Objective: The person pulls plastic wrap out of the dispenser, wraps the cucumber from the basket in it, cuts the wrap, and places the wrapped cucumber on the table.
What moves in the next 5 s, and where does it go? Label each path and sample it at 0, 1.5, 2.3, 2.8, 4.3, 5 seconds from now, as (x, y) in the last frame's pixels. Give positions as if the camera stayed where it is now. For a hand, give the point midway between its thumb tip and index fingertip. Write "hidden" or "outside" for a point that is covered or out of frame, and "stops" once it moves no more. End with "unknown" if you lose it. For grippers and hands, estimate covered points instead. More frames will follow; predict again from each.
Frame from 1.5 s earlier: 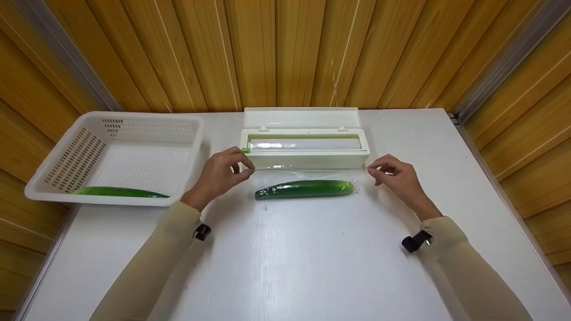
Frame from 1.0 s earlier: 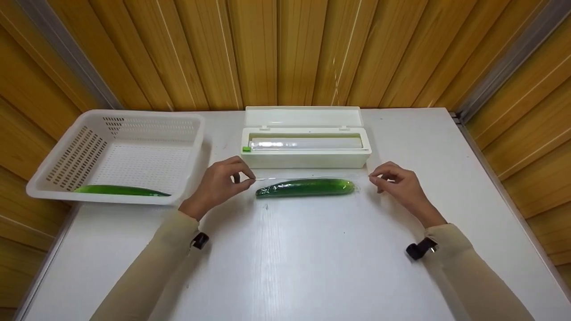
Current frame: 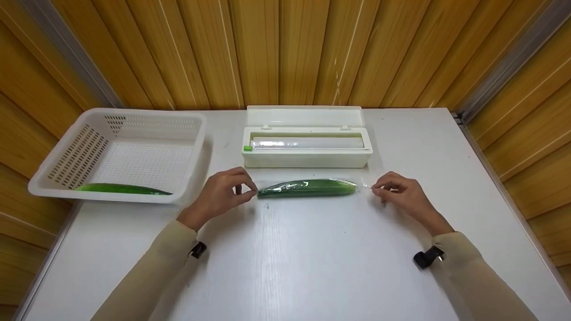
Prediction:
left hand: (260, 195) (259, 203) (264, 198) (268, 182) stops
right hand: (379, 194) (367, 199) (363, 196) (363, 189) (357, 187) (358, 191)

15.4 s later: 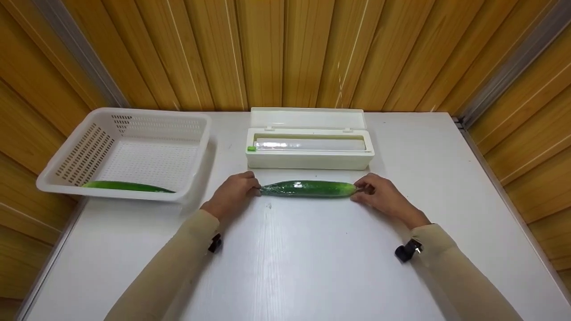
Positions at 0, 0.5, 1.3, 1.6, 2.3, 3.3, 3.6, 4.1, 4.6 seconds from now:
green cucumber: (309, 188) (309, 189) (320, 189) (331, 190) (354, 190) (372, 187) (378, 186) (388, 185) (402, 183)
clear plastic wrap sheet: (309, 188) (309, 189) (320, 189) (331, 190) (354, 190) (372, 187) (378, 186) (388, 185) (402, 183)
left hand: (266, 196) (265, 195) (276, 197) (287, 197) (306, 195) (324, 192) (332, 192) (341, 191) (349, 189)
right hand: (358, 195) (358, 196) (369, 195) (380, 196) (401, 197) (419, 189) (424, 188) (432, 191) (446, 190)

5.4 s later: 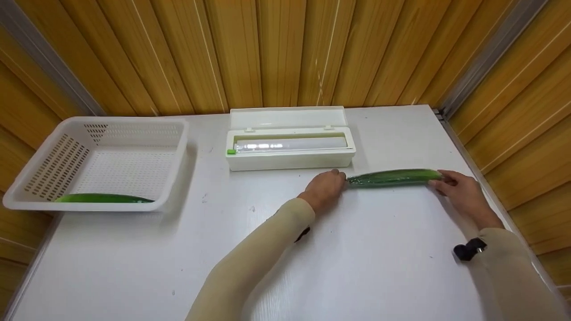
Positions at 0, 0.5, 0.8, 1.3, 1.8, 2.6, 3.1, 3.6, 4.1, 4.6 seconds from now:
left hand: (347, 186) (332, 191) (308, 184) (283, 178) (264, 159) (246, 154) (244, 154) (242, 150) (244, 150) (247, 149)
right hand: (438, 180) (442, 178) (439, 173) (417, 163) (384, 154) (350, 146) stops

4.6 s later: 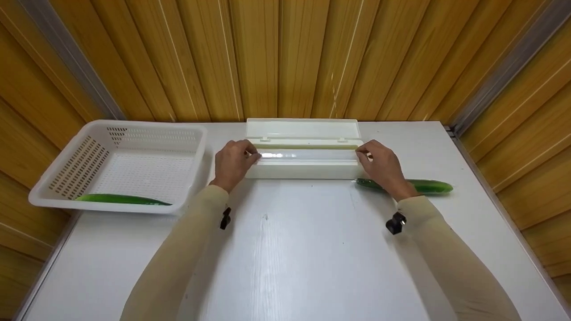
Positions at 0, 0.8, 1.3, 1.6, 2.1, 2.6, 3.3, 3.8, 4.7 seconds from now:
clear plastic wrap sheet: (308, 155) (308, 153) (308, 154) (309, 155) (310, 157) (311, 161) (312, 167) (311, 171) (311, 180)
left hand: (263, 158) (262, 153) (260, 154) (259, 154) (258, 157) (257, 163) (255, 176) (255, 185) (253, 199)
right hand: (362, 156) (366, 153) (370, 155) (372, 156) (375, 158) (379, 164) (383, 175) (383, 182) (383, 201)

